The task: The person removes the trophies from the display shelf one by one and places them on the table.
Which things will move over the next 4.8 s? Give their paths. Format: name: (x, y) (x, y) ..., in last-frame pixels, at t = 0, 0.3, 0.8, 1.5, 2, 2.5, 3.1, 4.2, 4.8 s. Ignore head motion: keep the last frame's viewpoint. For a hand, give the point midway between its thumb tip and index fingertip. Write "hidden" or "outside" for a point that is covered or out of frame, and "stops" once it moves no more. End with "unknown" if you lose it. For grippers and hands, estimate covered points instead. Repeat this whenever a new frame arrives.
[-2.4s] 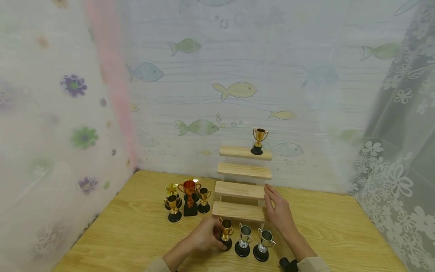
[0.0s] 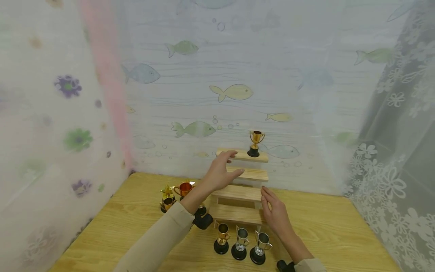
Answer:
small gold trophy with black base: (255, 144) (255, 144) (255, 144) (255, 143) (255, 143) (254, 143) (253, 145) (245, 148) (240, 151)
left hand: (238, 160) (245, 153) (251, 149) (252, 150) (253, 151) (252, 152) (250, 154) (244, 158) (239, 159)

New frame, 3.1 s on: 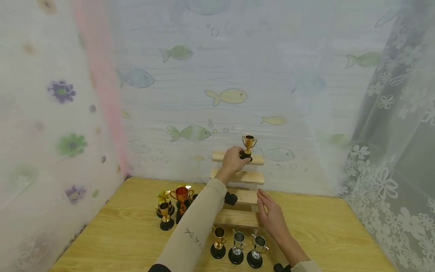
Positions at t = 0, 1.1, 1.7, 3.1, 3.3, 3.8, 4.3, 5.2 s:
small gold trophy with black base: (248, 147) (240, 150) (236, 154) (227, 170) (226, 173) (223, 180) (218, 190) (211, 206)
left hand: (245, 156) (240, 160) (235, 162) (226, 178) (225, 180) (224, 188) (219, 199) (211, 213)

